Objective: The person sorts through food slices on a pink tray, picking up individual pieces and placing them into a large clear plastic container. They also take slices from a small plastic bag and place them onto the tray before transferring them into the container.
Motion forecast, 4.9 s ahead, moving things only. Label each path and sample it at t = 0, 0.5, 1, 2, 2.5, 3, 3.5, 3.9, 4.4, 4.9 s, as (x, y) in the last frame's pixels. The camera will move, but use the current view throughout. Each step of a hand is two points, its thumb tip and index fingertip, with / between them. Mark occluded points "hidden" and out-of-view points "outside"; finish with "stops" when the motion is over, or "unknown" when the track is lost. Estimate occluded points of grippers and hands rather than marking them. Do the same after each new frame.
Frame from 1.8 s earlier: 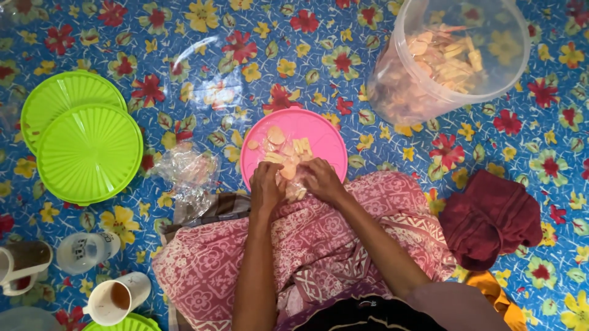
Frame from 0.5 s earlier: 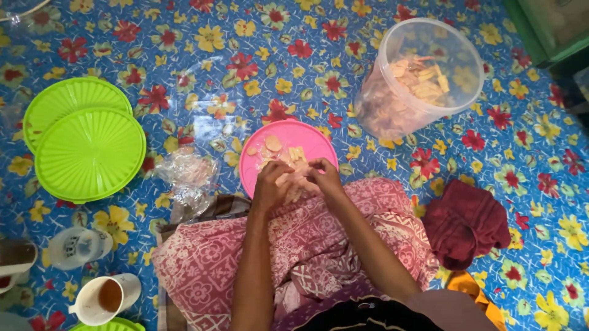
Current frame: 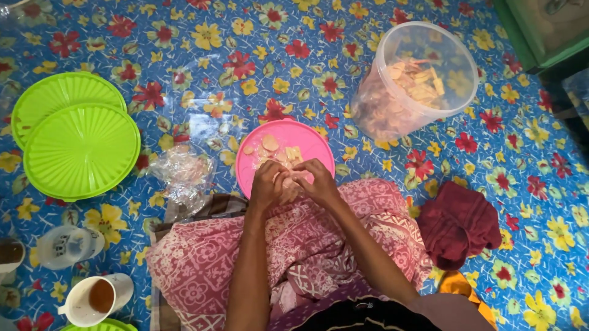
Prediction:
small clear packet of pinkish slices: (290, 182) (290, 181) (290, 179) (292, 175) (292, 183) (292, 178) (295, 174) (296, 173) (297, 173) (338, 143)
left hand: (289, 172)/(287, 173) (289, 169)/(287, 168) (288, 168)/(286, 170) (284, 167)/(281, 169) (293, 173)/(291, 173) (288, 168)/(286, 169) (286, 163)/(283, 165) (286, 163)/(282, 166) (286, 165)/(286, 169) (278, 162)/(281, 159)
right hand: (294, 179)/(294, 168) (293, 171)/(293, 168) (289, 169)/(292, 168) (314, 168)/(314, 173) (294, 177)/(296, 174) (297, 173)/(299, 171) (302, 169)/(305, 169) (305, 171)/(308, 170) (309, 174)/(311, 174) (360, 147)/(360, 149)

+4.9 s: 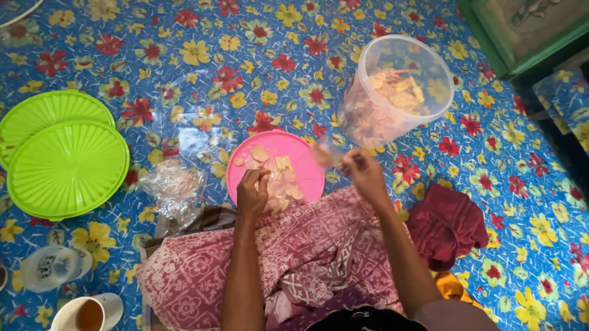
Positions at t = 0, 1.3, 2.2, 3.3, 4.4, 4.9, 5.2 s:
small clear packet of yellow stick slices: (283, 165) (283, 165) (283, 165) (282, 167) (284, 182) (277, 195) (278, 195)
left hand: (267, 174)/(270, 171) (256, 179)/(257, 172) (263, 196)/(260, 188) (266, 190)/(263, 184) (287, 190)/(284, 186) (281, 187)/(279, 185) (281, 186)/(279, 184)
right hand: (346, 157)/(346, 159) (317, 180)/(316, 175) (301, 195)/(299, 185) (288, 171)/(292, 166) (295, 177)/(298, 173) (284, 186)/(284, 182) (285, 185)/(286, 183)

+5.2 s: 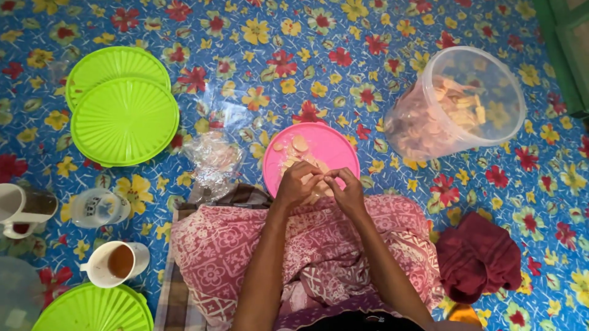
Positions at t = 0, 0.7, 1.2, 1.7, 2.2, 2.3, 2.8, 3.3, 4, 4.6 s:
small clear packet of yellow stick slices: (318, 185) (319, 180) (321, 179) (321, 182) (321, 185) (321, 184) (321, 182) (324, 175) (464, 107) (464, 107)
left hand: (323, 177)/(321, 174) (319, 169)/(315, 170) (317, 168)/(313, 170) (316, 171)/(314, 172) (322, 177)/(318, 176) (320, 175)/(316, 176) (318, 172)/(314, 174) (313, 157)/(316, 153) (312, 162)/(312, 153) (273, 151)/(262, 140)
right hand: (325, 177)/(326, 175) (326, 179)/(329, 179) (331, 180)/(334, 181) (331, 183)/(336, 180) (325, 184)/(327, 182) (326, 185)/(328, 183) (330, 185)/(334, 185) (339, 177)/(340, 177) (501, 115)/(511, 113) (399, 156)/(401, 146)

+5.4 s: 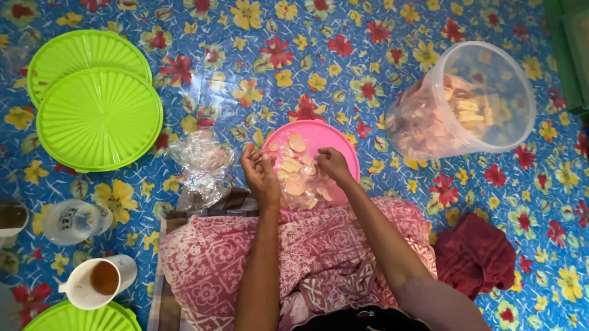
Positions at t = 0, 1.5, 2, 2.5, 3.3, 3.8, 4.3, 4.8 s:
small clear packet of round slices: (298, 147) (317, 181) (320, 186) (317, 184) (320, 180) (318, 184) stops
left hand: (265, 155)/(251, 145) (321, 180)/(320, 176) (325, 186)/(323, 184) (320, 180)/(317, 181) (318, 173)/(316, 176) (322, 180)/(319, 182) (317, 180)/(315, 183) (314, 176)/(318, 179)
right hand: (318, 156)/(319, 150) (327, 180)/(328, 179) (328, 185)/(329, 183) (327, 185)/(329, 188) (329, 182)/(332, 183) (322, 185)/(324, 184) (329, 193)/(332, 194) (334, 194)/(337, 195)

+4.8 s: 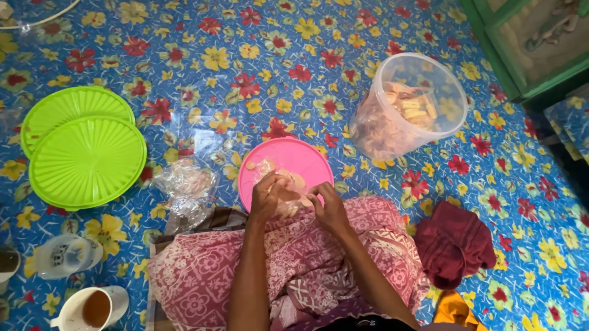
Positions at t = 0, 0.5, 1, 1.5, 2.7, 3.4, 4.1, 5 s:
small clear packet of round slices: (292, 188) (387, 123) (410, 104) hidden hidden hidden hidden hidden
left hand: (285, 179)/(289, 181) (279, 176)/(281, 170) (277, 172)/(278, 167) (262, 167)/(262, 161) (280, 193)/(280, 185) (283, 193)/(282, 185) (291, 193)/(291, 191) (276, 181)/(275, 180)
right hand: (307, 194)/(310, 195) (413, 129)/(413, 130) (438, 105)/(442, 103) (343, 167)/(342, 159) (316, 205)/(308, 194) (309, 190)/(307, 187) (303, 189)/(309, 182) (310, 198)/(306, 188)

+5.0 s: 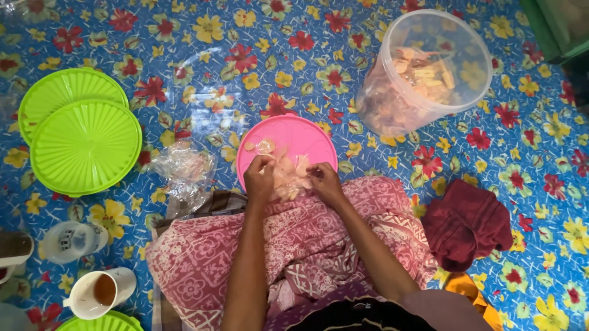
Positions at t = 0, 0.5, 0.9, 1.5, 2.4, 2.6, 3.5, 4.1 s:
left hand: (273, 163)/(272, 161) (291, 175)/(289, 175) (297, 178)/(295, 176) (297, 176)/(295, 176) (292, 178)/(291, 180) (297, 180)/(295, 182) (287, 171)/(286, 173) (288, 171)/(284, 174)
right hand: (312, 178)/(308, 168) (302, 177)/(305, 160) (301, 177)/(302, 174) (300, 176)/(301, 174) (300, 180)/(301, 175) (300, 182)/(301, 179) (305, 172)/(307, 170) (305, 171)/(308, 171)

